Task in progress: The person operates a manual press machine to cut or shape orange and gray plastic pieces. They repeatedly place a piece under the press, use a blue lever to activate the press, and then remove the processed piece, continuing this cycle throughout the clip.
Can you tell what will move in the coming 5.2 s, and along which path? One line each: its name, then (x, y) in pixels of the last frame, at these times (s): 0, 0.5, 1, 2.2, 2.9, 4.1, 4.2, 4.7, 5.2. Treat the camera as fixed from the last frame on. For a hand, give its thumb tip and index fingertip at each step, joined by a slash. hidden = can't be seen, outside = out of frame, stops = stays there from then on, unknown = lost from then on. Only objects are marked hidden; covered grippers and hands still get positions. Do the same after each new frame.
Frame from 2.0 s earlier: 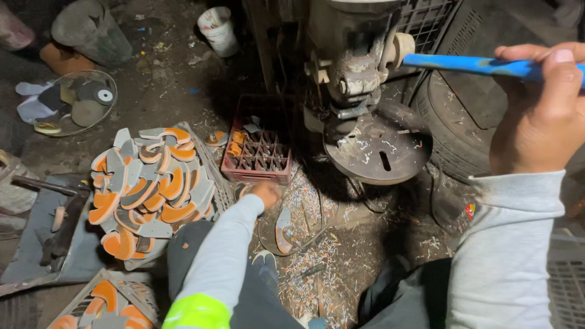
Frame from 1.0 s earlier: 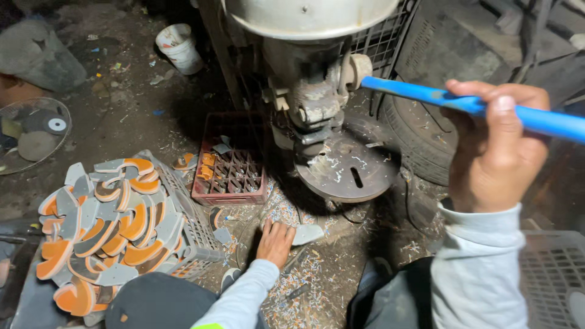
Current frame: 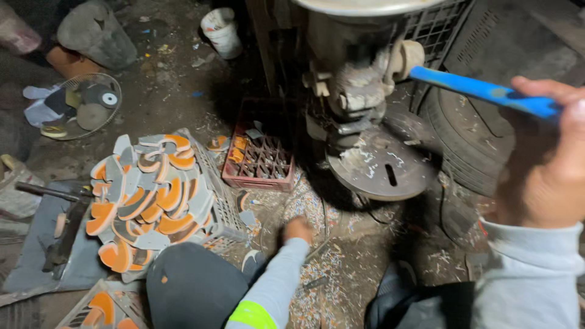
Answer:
blue press lever: (512, 98) (540, 92) outside outside (581, 78) (573, 23) (564, 1) (565, 35) (547, 106)
stack of curved gray and orange pieces: hidden hidden (337, 230) (338, 194) (327, 195) (327, 176) (323, 171) stops
left hand: (310, 223)/(308, 222) (273, 217)/(264, 212) (343, 227)/(346, 229) (325, 206)/(323, 191) (317, 210)/(318, 198) (321, 193)/(318, 177) (320, 190)/(317, 175) stops
right hand: (577, 118)/(547, 112) outside/(564, 98) outside outside outside outside outside outside outside/(576, 108)

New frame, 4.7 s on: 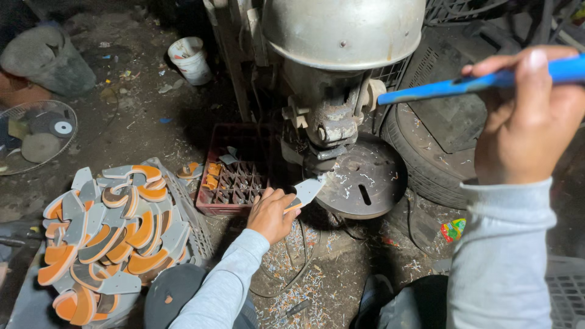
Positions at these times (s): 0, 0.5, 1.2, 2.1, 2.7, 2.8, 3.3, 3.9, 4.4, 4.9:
blue press lever: (489, 81) (484, 136) (476, 170) (447, 182) (449, 179) (446, 180) (445, 178) (457, 172) (472, 167) (419, 177)
right hand: (533, 66)/(522, 72) (514, 140)/(505, 138) (512, 187)/(491, 172) (489, 212)/(465, 190) (488, 220)/(492, 219) (484, 223)/(488, 220) (484, 217)/(484, 213) (492, 208)/(499, 203) (513, 194)/(522, 192) (443, 224)/(449, 216)

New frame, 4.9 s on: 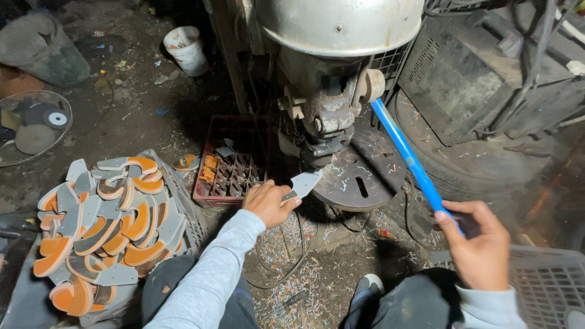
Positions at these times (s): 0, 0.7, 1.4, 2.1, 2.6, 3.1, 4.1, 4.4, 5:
blue press lever: (416, 168) (461, 163) (462, 154) (407, 166) (486, 141) (471, 155) (453, 162) (462, 153) (420, 169)
stack of curved gray and orange pieces: (298, 188) (298, 188) (297, 187) (299, 188) (307, 183) stops
left hand: (298, 203)/(290, 193) (297, 203)/(289, 192) (297, 204)/(288, 196) (297, 202)/(289, 191) (308, 196)/(300, 189) stops
right hand: (439, 215)/(445, 207) (500, 197)/(505, 194) (505, 191)/(510, 189) (428, 213)/(437, 208) (539, 169)/(536, 154) (518, 188)/(520, 184) (488, 202)/(495, 197) (509, 186)/(514, 180) (441, 216)/(449, 204)

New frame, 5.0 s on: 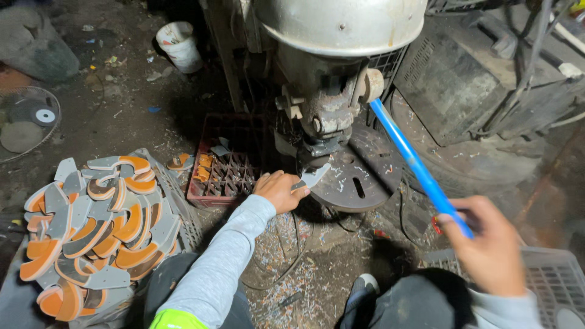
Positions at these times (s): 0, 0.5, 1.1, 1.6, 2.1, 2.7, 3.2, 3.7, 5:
blue press lever: (420, 169) (484, 136) (463, 162) (411, 167) (491, 131) (406, 162) (460, 159) (403, 159) (501, 118)
stack of curved gray and orange pieces: (307, 180) (312, 181) (314, 182) (317, 181) (315, 178) (315, 182) (317, 182) (316, 179) (312, 234)
left hand: (308, 191)/(299, 186) (311, 195)/(303, 186) (312, 196)/(306, 187) (314, 197)/(306, 189) (314, 195)/(306, 186) (316, 196)/(307, 188) (314, 195)/(307, 186) (315, 194)/(307, 186) (324, 264)/(320, 254)
right hand: (442, 217)/(449, 205) (543, 169)/(540, 158) (501, 203)/(507, 192) (428, 216)/(434, 204) (546, 162)/(549, 157) (428, 217)/(437, 206) (503, 198)/(508, 189) (424, 213)/(433, 203) (553, 131)/(565, 130)

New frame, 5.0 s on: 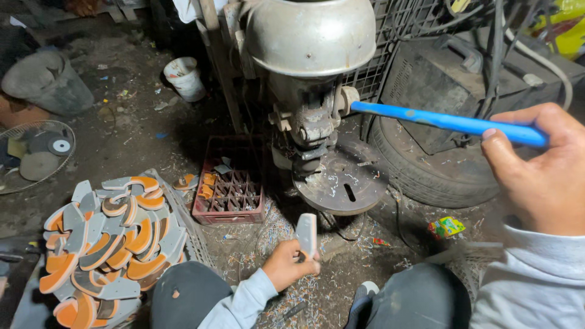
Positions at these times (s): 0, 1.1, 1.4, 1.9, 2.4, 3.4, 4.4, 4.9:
blue press lever: (448, 122) (437, 142) (441, 128) (458, 100) (451, 122) (395, 171) (430, 157) (451, 130)
stack of curved gray and orange pieces: (306, 239) (311, 234) (300, 213) (289, 202) (286, 200) (288, 198) (289, 197) (298, 194)
left hand: (318, 267)/(315, 258) (313, 262)/(298, 253) (301, 211)/(304, 222) (284, 198)/(288, 206) (281, 196)/(287, 202) (283, 195)/(288, 200) (282, 194)/(288, 200) (292, 189)/(298, 198)
right hand: (488, 128)/(497, 128) (476, 159)/(484, 151) (480, 142)/(487, 133) (502, 96)/(509, 97) (496, 124)/(501, 120) (416, 214)/(422, 200) (462, 190)/(464, 177) (496, 144)/(492, 135)

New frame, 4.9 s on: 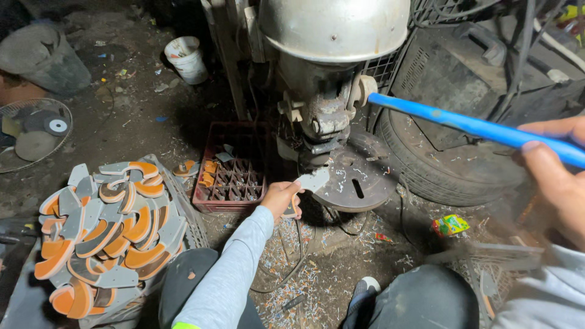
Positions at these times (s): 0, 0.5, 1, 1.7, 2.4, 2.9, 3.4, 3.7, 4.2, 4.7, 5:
blue press lever: (480, 129) (453, 156) (445, 163) (423, 171) (403, 168) (471, 140) (439, 166) (419, 170) (460, 150) (405, 167) (483, 124)
stack of curved gray and orange pieces: (303, 186) (307, 184) (308, 185) (308, 187) (308, 185) (305, 183) (306, 182) (307, 182) (307, 182) (306, 181) (307, 204)
left hand: (298, 181)/(304, 190) (303, 181)/(306, 192) (303, 181)/(307, 192) (303, 181)/(306, 192) (302, 181)/(305, 191) (298, 179)/(302, 188) (299, 176)/(303, 187) (300, 176)/(303, 186) (300, 176)/(303, 187) (298, 174)/(302, 185) (299, 201)/(300, 208)
right hand: (531, 147)/(526, 136) (493, 193)/(496, 178) (482, 202)/(485, 186) (450, 215)/(456, 199) (423, 213)/(429, 201) (518, 169)/(517, 161) (476, 212)/(482, 196) (445, 221)/(450, 205) (505, 192)/(507, 179) (426, 212)/(434, 204) (532, 144)/(536, 138)

